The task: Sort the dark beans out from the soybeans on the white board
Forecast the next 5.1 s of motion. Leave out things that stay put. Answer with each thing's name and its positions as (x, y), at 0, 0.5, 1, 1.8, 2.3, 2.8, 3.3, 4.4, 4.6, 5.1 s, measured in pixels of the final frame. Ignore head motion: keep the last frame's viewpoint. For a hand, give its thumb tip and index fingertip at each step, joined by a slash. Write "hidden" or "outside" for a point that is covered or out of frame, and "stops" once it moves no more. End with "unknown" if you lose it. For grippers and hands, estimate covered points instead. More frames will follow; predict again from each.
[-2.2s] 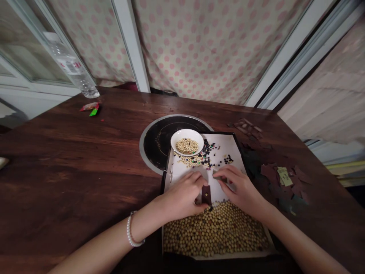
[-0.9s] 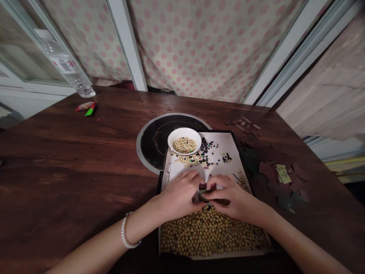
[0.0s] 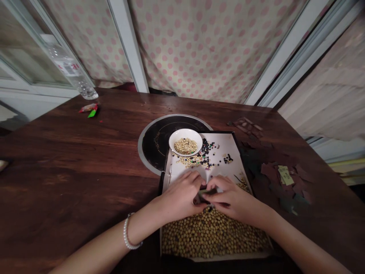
brown sandpaper piece with olive backing: (206, 194) (208, 190) (205, 196) (215, 175) (215, 176) (215, 177) (215, 177) (219, 168) stops
right hand: (212, 200)/(203, 201) (212, 198)/(203, 200) (212, 201)/(204, 203) (214, 189)/(209, 193) (206, 194)/(204, 200) (198, 146)/(195, 150) (220, 189)/(216, 190) (217, 167)/(211, 171) (215, 168)/(208, 168) (217, 168)/(206, 167)

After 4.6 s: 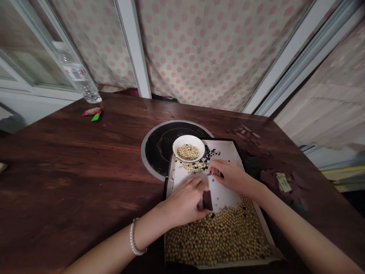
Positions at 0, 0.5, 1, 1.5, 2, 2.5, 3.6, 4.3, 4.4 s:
brown sandpaper piece with olive backing: (220, 174) (220, 174) (220, 174) (220, 174) (220, 174) (227, 174) stops
right hand: (218, 174)/(211, 174) (220, 174)/(209, 172) (216, 174)/(208, 173) (216, 196)/(213, 197) (215, 201)/(212, 202) (232, 182)/(224, 178) (233, 178)/(229, 174) (233, 179)/(232, 175) (234, 179)/(232, 175)

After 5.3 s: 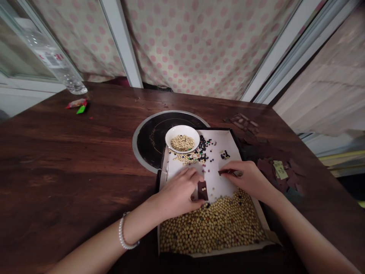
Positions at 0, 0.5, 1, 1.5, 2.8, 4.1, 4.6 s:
right hand: (224, 173)/(219, 175) (224, 173)/(219, 176) (224, 174)/(219, 177) (227, 172)/(223, 175) (227, 172)/(215, 165) (226, 175)/(221, 178) (226, 175)/(223, 179)

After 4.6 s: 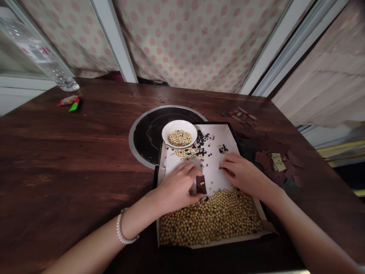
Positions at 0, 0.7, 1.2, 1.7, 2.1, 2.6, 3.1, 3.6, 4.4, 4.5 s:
brown sandpaper piece with olive backing: (225, 169) (223, 166) (201, 182) (202, 183) (203, 180) (203, 180) (203, 184) (202, 184) (203, 186) (204, 180)
right hand: (224, 169)/(221, 173) (221, 169)/(220, 167) (205, 185)/(204, 190) (207, 194)/(198, 188) (212, 189)/(201, 188) (212, 190)/(201, 188) (213, 193)/(202, 189) (212, 194)/(201, 187) (212, 198)/(202, 189) (213, 194)/(202, 186)

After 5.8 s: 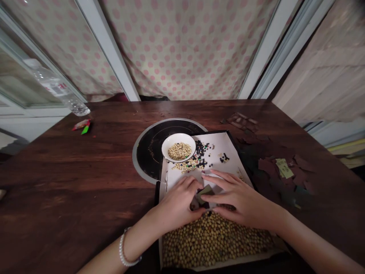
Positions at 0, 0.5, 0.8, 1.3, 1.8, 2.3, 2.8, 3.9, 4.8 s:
brown sandpaper piece with olive backing: (205, 194) (206, 198) (207, 198) (215, 179) stops
left hand: (203, 210)/(205, 193) (203, 210)/(206, 193) (203, 211)/(206, 191) (204, 211)/(205, 194) (203, 212)/(204, 196) (204, 213)/(203, 196) (205, 215)/(203, 196) (206, 218)/(202, 195) (204, 215)/(203, 194)
right hand: (217, 210)/(202, 202) (218, 201)/(202, 190) (217, 198)/(200, 190) (224, 186)/(212, 181) (211, 198)/(207, 203) (206, 201)/(204, 206) (208, 201)/(202, 208) (184, 157)/(181, 158) (214, 202)/(210, 205)

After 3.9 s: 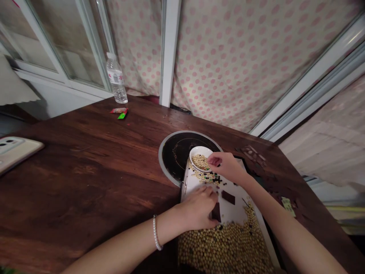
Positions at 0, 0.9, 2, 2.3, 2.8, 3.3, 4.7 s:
brown sandpaper piece with olive backing: (228, 197) (228, 197) (228, 195) (228, 194) (225, 209) (218, 209) (221, 207)
left hand: (219, 227)/(217, 205) (217, 224)/(218, 204) (218, 224)/(219, 205) (217, 222)/(220, 204) (216, 222)/(219, 205) (217, 219)/(220, 205) (217, 219)/(222, 203)
right hand: (210, 165)/(207, 165) (227, 215)/(224, 217) (234, 199)/(231, 196) (234, 199)/(231, 194) (236, 211)/(234, 211) (229, 221)/(222, 218) (234, 216)/(222, 216)

